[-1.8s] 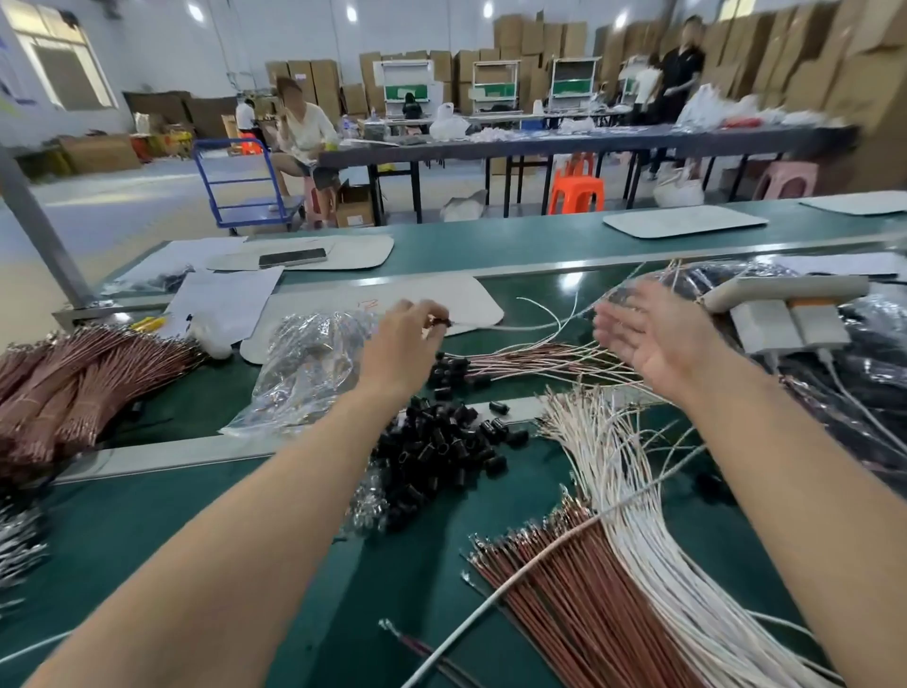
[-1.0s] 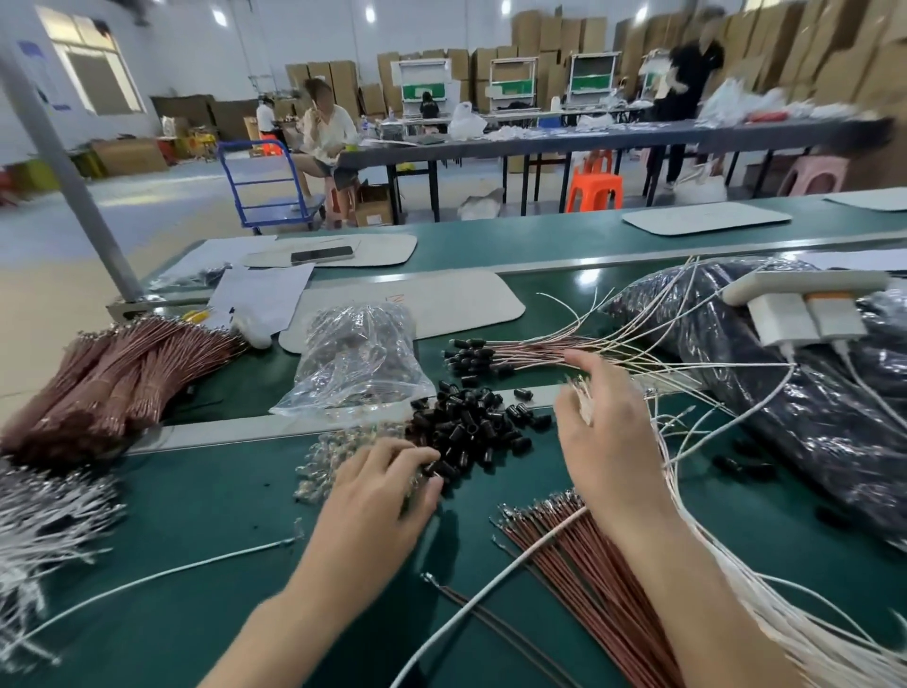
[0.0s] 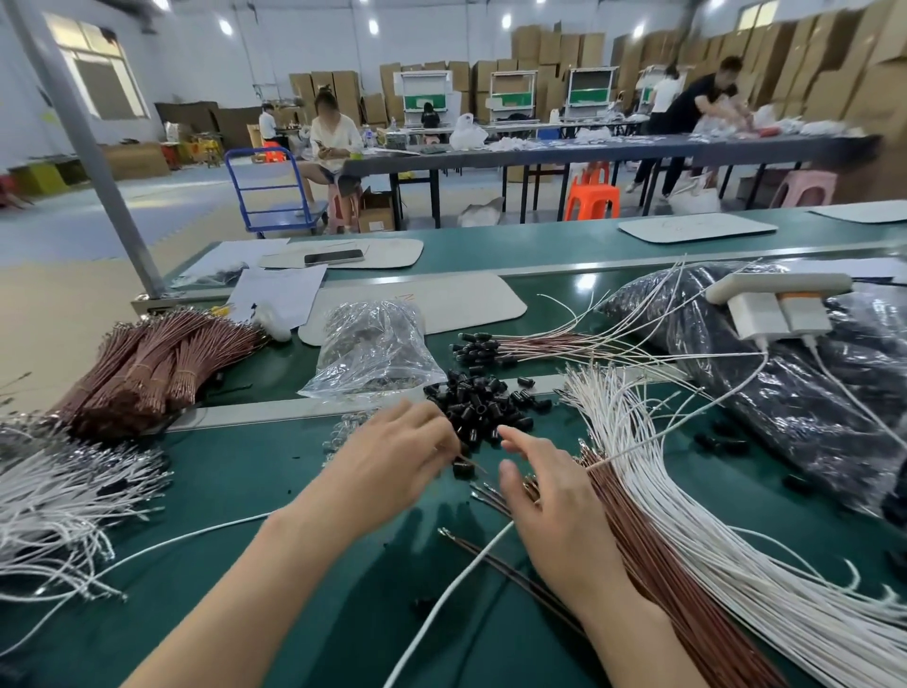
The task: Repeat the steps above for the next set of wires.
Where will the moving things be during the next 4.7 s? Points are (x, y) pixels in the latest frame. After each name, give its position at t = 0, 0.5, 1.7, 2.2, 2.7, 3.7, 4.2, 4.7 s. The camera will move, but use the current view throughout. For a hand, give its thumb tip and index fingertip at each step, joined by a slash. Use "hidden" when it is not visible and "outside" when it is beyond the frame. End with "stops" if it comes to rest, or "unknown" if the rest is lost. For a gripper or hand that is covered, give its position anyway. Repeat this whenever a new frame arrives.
brown wire: (489, 479) (422, 423) (352, 442) (362, 445) (403, 445) (526, 433) (706, 436) (720, 444)
black socket sleeve: hidden hidden (469, 446) (460, 451) (435, 445) (462, 437) (635, 405) (640, 403)
left hand: (455, 450)/(455, 446) (355, 426)/(355, 408) (329, 438)/(346, 433) (350, 443)/(366, 438) (383, 451)/(397, 440) (407, 461)/(422, 464) (568, 395)/(567, 420) (587, 406)/(588, 422)
right hand: (503, 460)/(495, 425) (464, 453)/(453, 437) (473, 462)/(468, 442) (460, 463)/(459, 443) (464, 443)/(465, 413) (477, 438)/(466, 420) (644, 409)/(653, 391) (650, 409)/(660, 390)

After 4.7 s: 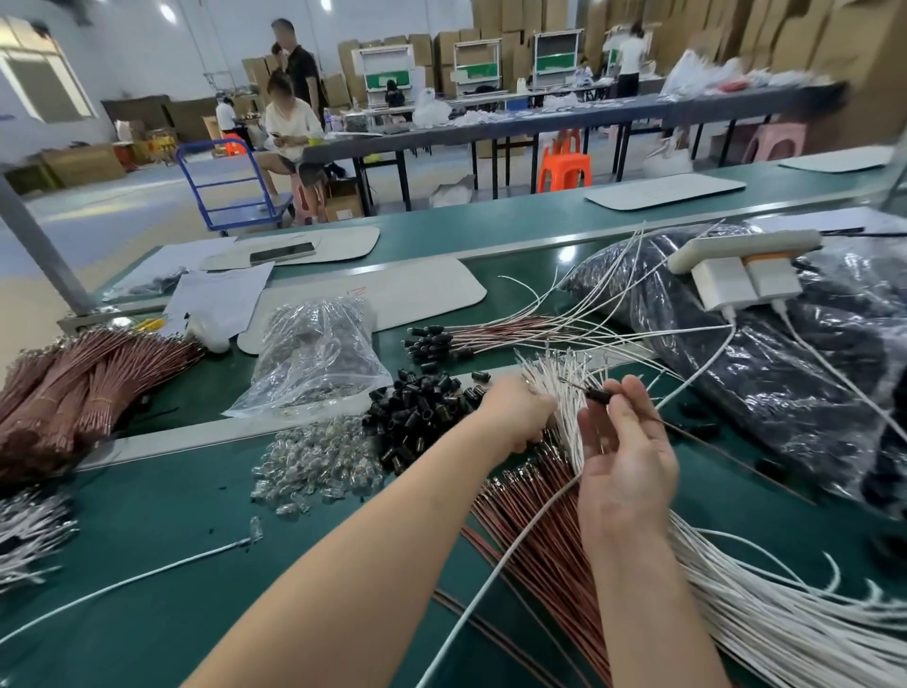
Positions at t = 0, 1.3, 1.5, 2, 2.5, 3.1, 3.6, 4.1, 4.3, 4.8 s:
brown wire: (687, 437) (449, 456) (486, 444) (507, 443) (504, 449) (513, 448) (485, 453) (500, 443) (478, 449) (458, 451)
black socket sleeve: (599, 396) (368, 485) (412, 456) (440, 446) (429, 451) (442, 446) (421, 454) (432, 448) (398, 471) (381, 483)
white wire: (560, 404) (250, 498) (241, 480) (217, 472) (236, 478) (229, 493) (288, 484) (366, 454) (419, 465) (467, 453)
left hand: (547, 399)/(549, 417) (319, 472)/(346, 474) (243, 471)/(271, 468) (171, 485)/(190, 483) (201, 480)/(226, 478) (227, 470)/(262, 480) (290, 467)/(320, 472) (242, 465)/(267, 473) (309, 473)/(331, 481) (317, 477)/(334, 480)
right hand: (610, 402)/(619, 380) (388, 479)/(365, 459) (430, 456)/(415, 431) (453, 446)/(456, 421) (442, 452)/(441, 431) (452, 447)/(455, 425) (431, 455)/(440, 422) (447, 447)/(453, 414) (414, 464)/(419, 428) (398, 472)/(400, 437)

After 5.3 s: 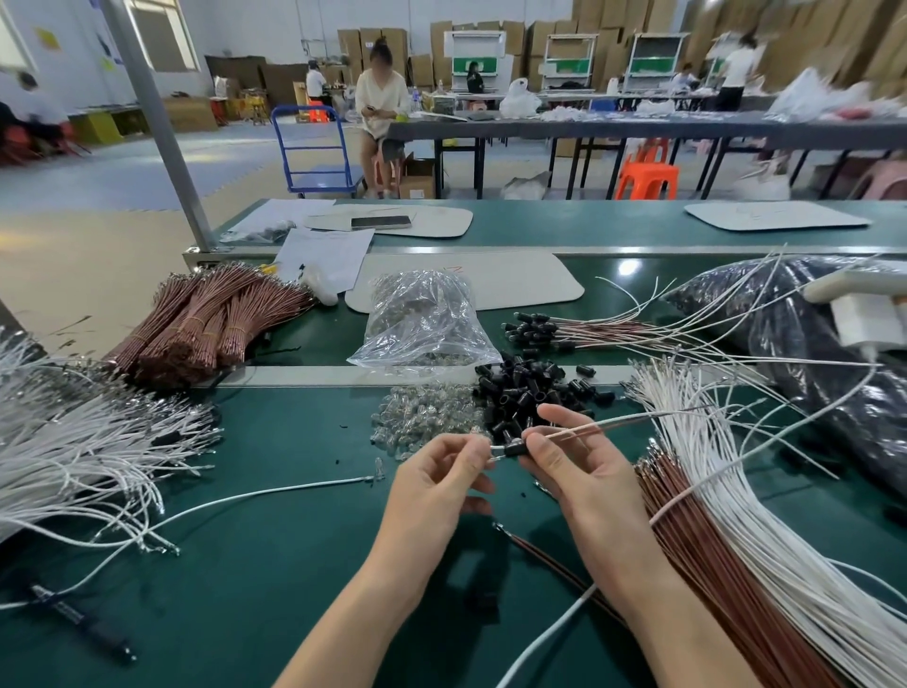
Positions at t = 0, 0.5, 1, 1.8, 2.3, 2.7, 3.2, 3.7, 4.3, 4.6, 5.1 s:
brown wire: (602, 423) (601, 434) (609, 444) (614, 443) (609, 443) (611, 443) (604, 451) stops
black socket sleeve: (516, 447) (518, 448) (538, 447) (534, 450) (536, 449) (535, 450) (540, 451) (544, 446) (557, 443) stops
small clear bulb: (378, 468) (378, 468) (378, 468) (378, 468) (378, 468) (378, 468) (378, 468) (378, 468) (426, 459) (452, 454) (501, 445)
left hand: (486, 443)/(495, 454) (484, 448)/(490, 448) (481, 452)/(496, 446) (485, 456)/(497, 462) (484, 458)/(495, 459) (483, 460)/(495, 464) (485, 462)/(496, 464) (491, 460)/(498, 468) (413, 429)/(417, 437) (383, 451)/(370, 457) (495, 456)/(498, 436)
right hand: (535, 437)/(536, 403) (500, 462)/(500, 436) (512, 456)/(519, 429) (502, 464)/(511, 423) (502, 457)/(512, 423) (503, 459)/(513, 420) (505, 457)/(491, 461) (508, 452)/(495, 451) (519, 446)/(502, 451) (531, 442)/(515, 445) (525, 443)/(509, 446)

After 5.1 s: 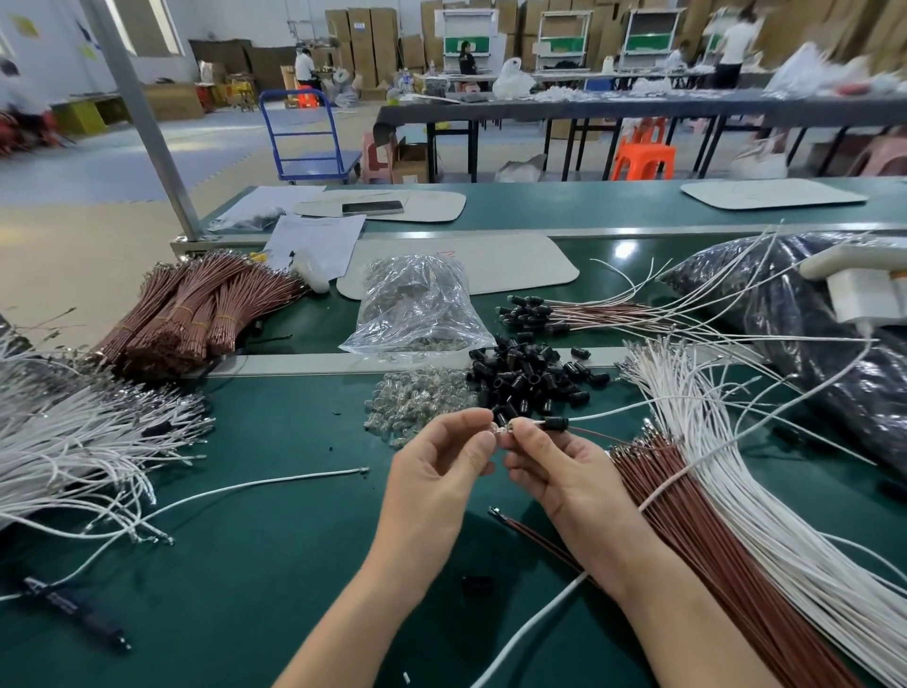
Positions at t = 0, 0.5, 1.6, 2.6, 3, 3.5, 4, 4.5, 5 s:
left hand: (489, 439)/(491, 418) (492, 442)/(495, 427) (486, 441)/(499, 426) (489, 445)/(505, 427) (494, 447)/(510, 430) (501, 457)/(505, 426) (496, 451)/(505, 428) stops
right hand: (519, 425)/(503, 428) (518, 426)/(502, 429) (514, 427)/(498, 433) (516, 431)/(498, 432) (514, 433)/(496, 434) (511, 431)/(489, 436) (516, 422)/(491, 439) (512, 423)/(486, 441) (508, 437)/(487, 446)

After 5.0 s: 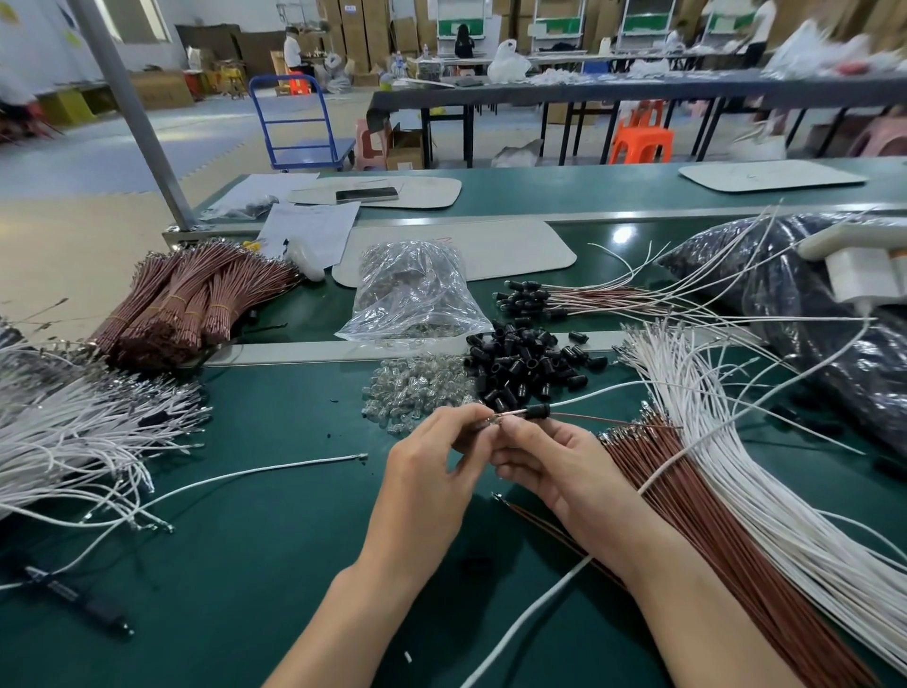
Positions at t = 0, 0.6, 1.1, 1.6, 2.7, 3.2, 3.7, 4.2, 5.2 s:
black socket sleeve: (537, 411) (545, 415) (545, 415) (546, 416) (509, 413) (503, 422) (499, 425) (470, 436) (472, 418)
white wire: (649, 382) (654, 386) (654, 388) (654, 389) (641, 374) (641, 378) (644, 405) (640, 413) (641, 417)
left hand: (492, 434)/(498, 416) (499, 440)/(503, 423) (495, 439)/(502, 422) (498, 439)/(498, 425) (494, 430)/(496, 418) (495, 441)/(496, 420) (492, 422)/(489, 427) (487, 421)/(462, 452) (488, 420)/(480, 442)
right hand: (505, 420)/(484, 429) (504, 415)/(485, 428) (503, 410)/(483, 427) (505, 410)/(485, 428) (523, 395)/(495, 419) (511, 403)/(489, 423) (512, 411)/(505, 411) (503, 417)/(499, 414) (518, 406)/(505, 407)

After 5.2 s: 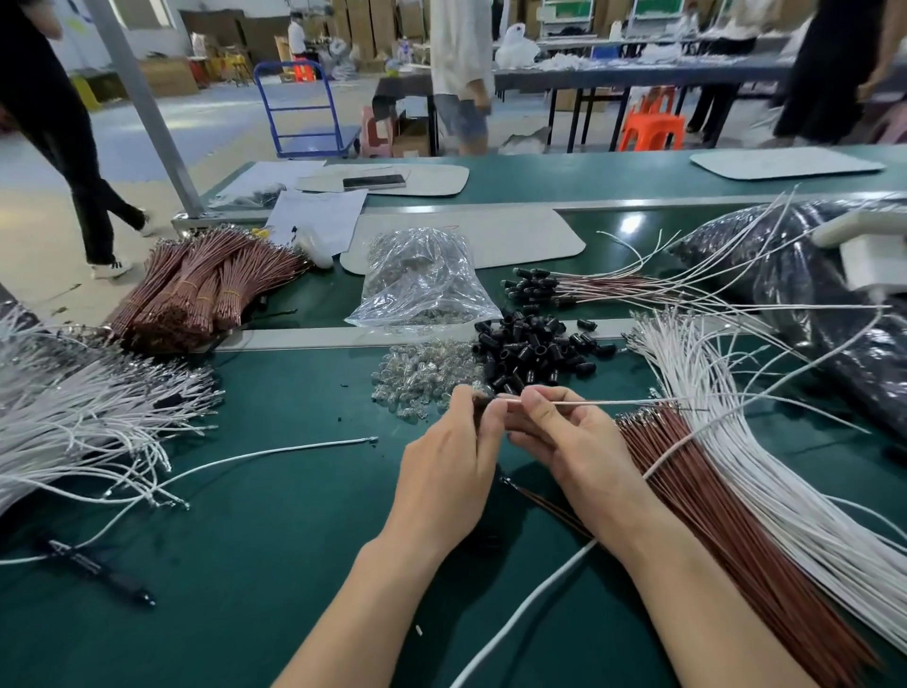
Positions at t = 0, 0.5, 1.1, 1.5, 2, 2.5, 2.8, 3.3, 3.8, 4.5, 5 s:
brown wire: (595, 404) (600, 401) (596, 407) (527, 347) (639, 244) hidden hidden hidden hidden hidden hidden
black socket sleeve: (483, 401) (497, 398) (478, 411) (389, 348) (537, 240) hidden hidden hidden hidden hidden hidden
white wire: (652, 401) (661, 422) (663, 430) (563, 344) (647, 241) hidden hidden hidden hidden hidden hidden
brown wire: hidden hidden hidden hidden hidden hidden hidden (567, 405) (490, 378) (461, 365) (460, 375)
left hand: (500, 403)/(491, 425) (511, 409)/(498, 409) (493, 405)/(482, 442) (408, 346)/(423, 355) (540, 245)/(544, 238) (638, 402)/(662, 383) (649, 439)/(659, 420) (528, 378)/(529, 374) (414, 386)/(412, 364) (435, 392)/(439, 384) (441, 400)/(445, 390)
right hand: (529, 390)/(516, 392) (525, 393)/(502, 389) (508, 404)/(486, 407) (608, 340)/(582, 332) (703, 229)/(688, 231) (728, 273)/(732, 243) (652, 321)/(647, 295) (599, 346)/(581, 339) (515, 383)/(502, 376) (529, 382)/(535, 355) (523, 393)/(534, 383)

